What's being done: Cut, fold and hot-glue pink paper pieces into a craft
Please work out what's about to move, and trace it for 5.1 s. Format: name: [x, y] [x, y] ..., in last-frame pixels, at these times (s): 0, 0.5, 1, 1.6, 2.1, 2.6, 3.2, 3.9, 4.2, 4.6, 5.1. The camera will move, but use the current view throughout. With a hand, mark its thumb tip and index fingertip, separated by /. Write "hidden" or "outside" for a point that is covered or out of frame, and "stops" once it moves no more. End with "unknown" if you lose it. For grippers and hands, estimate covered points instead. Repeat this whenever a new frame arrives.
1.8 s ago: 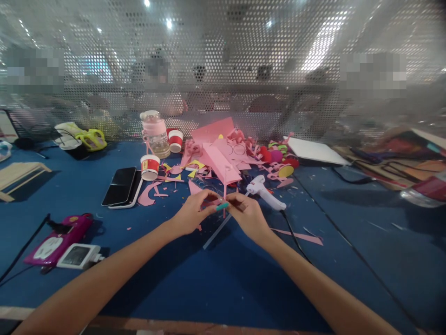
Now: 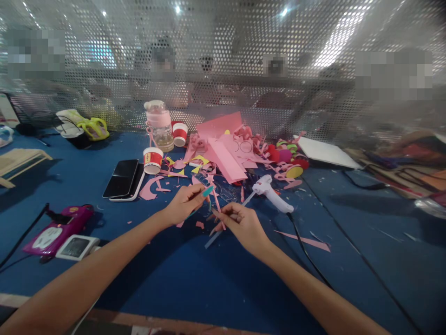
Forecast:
thin rolled pink paper stick: [217, 203] [217, 203] [217, 203] [217, 203] [218, 201] [218, 200] [217, 198] [213, 202] [213, 201] [222, 195] [219, 198]
long pink paper strip: [182, 222] [181, 222] [181, 222] [181, 222] [182, 221] [182, 221] [191, 207] [197, 189] [196, 189] [201, 188] [205, 186]
left hand: [210, 193]/[206, 203] [209, 192]/[206, 203] [208, 191]/[206, 201] [208, 191]/[206, 201] [207, 189]/[205, 201] [206, 188]/[204, 200] [202, 194]/[207, 184] [206, 192]/[201, 191] [206, 193]/[197, 189] [205, 192]/[199, 176] [203, 188]/[205, 178]
right hand: [214, 212]/[221, 218] [214, 213]/[221, 218] [214, 213]/[221, 218] [214, 213]/[220, 218] [216, 210]/[222, 216] [216, 209]/[221, 216] [219, 209]/[225, 215] [218, 211]/[222, 216] [220, 211]/[223, 215] [221, 205]/[224, 212] [217, 208]/[221, 216]

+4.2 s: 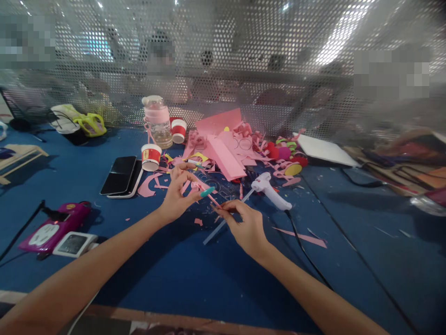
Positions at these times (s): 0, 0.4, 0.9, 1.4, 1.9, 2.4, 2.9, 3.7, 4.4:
thin rolled pink paper stick: [212, 198] [221, 192] [218, 195] [218, 195] [213, 200] [210, 204] [204, 192] [211, 201] [213, 201]
long pink paper strip: [195, 186] [200, 185] [204, 183] [209, 182] [204, 188] [206, 185] [195, 174] [201, 181] [206, 185]
left hand: [204, 189]/[196, 186] [204, 189]/[198, 173] [202, 185]/[204, 175] [211, 196]/[212, 182] [218, 202]/[215, 188] [216, 198]/[210, 191] [205, 184]/[200, 178] [212, 194]/[208, 187] [211, 191]/[215, 184]
right hand: [219, 208]/[222, 212] [220, 202]/[223, 209] [216, 205]/[220, 212] [217, 205]/[221, 212] [212, 209]/[216, 213] [249, 180]/[245, 184] [236, 189]/[240, 203] [211, 214]/[214, 207] [212, 210]/[215, 211]

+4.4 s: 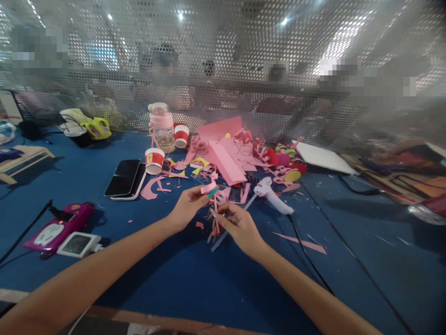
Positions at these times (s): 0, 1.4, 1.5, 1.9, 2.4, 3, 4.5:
long pink paper strip: [208, 189] [252, 199] [258, 198] [261, 194] [279, 190] [205, 245] [188, 241]
left hand: [213, 195]/[217, 188] [217, 201]/[218, 183] [217, 201]/[219, 183] [218, 199]/[219, 182] [218, 196]/[216, 177] [215, 196]/[216, 175] [214, 195]/[211, 203]
right hand: [214, 213]/[217, 214] [210, 213]/[214, 218] [211, 214]/[214, 218] [214, 212]/[224, 200] [215, 213]/[228, 192] [217, 216]/[212, 197] [222, 205]/[221, 196]

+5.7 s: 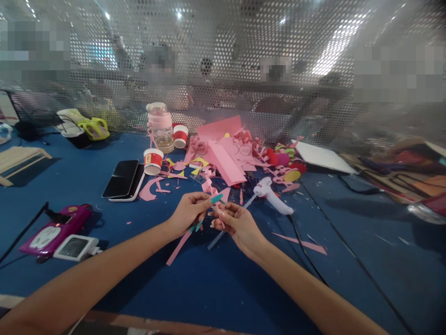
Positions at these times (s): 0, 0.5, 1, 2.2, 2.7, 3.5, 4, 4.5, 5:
thin rolled pink paper stick: [215, 203] [217, 204] [217, 204] [214, 206] [212, 206] [211, 205] [208, 200] stops
long pink paper strip: [179, 247] [178, 245] [177, 243] [178, 243] [181, 244] [176, 249] [168, 245] stops
white hot glue gun: [271, 195] [271, 195] [271, 195] [271, 195] [271, 195] [271, 195] [266, 191] [274, 182] [245, 201]
left hand: [216, 198]/[214, 202] [216, 198]/[217, 202] [216, 199]/[218, 196] [215, 196]/[204, 214] [216, 198]/[209, 209] [216, 200]/[209, 208] [213, 196]/[209, 201] stops
right hand: [218, 211]/[220, 208] [213, 215]/[212, 215] [213, 214]/[213, 216] [210, 216]/[212, 219] [210, 218]/[211, 221] [210, 217]/[213, 215] [270, 203]/[275, 192] [268, 187]/[263, 193] [241, 209]/[236, 215]

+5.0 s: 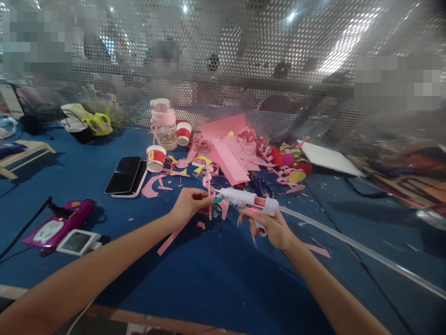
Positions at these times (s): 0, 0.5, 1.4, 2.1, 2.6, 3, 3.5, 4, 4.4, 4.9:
white hot glue gun: [251, 202] [249, 201] [249, 201] [251, 201] [251, 202] [251, 200] [251, 200] [255, 199] [278, 186] [279, 203]
right hand: [246, 210]/[240, 216] [243, 209]/[242, 220] [242, 211]/[244, 221] [244, 211]/[247, 221] [243, 211]/[245, 221] [244, 210]/[243, 218] [245, 210]/[247, 221] [248, 207]/[249, 217] [280, 198]/[288, 187] [220, 217]/[224, 209]

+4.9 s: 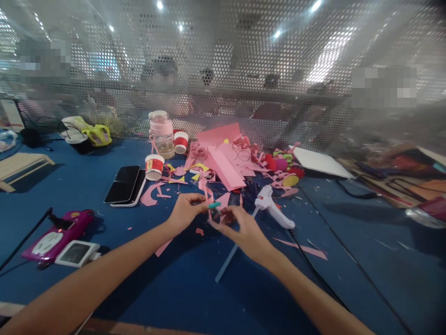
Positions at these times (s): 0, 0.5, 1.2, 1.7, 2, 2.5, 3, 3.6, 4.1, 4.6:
thin rolled pink paper stick: [208, 204] [212, 210] stops
long pink paper strip: [164, 247] [162, 252] [209, 206] [209, 200] [209, 200] [209, 200] [210, 197] [209, 195] [163, 244] [162, 245]
left hand: [216, 202]/[211, 206] [218, 209]/[211, 210] [215, 207]/[204, 212] [215, 205]/[204, 210] [215, 204]/[204, 210] [215, 203]/[202, 210] [214, 202]/[204, 209] [213, 200]/[202, 207] stops
right hand: [218, 222]/[221, 214] [208, 225]/[215, 233] stops

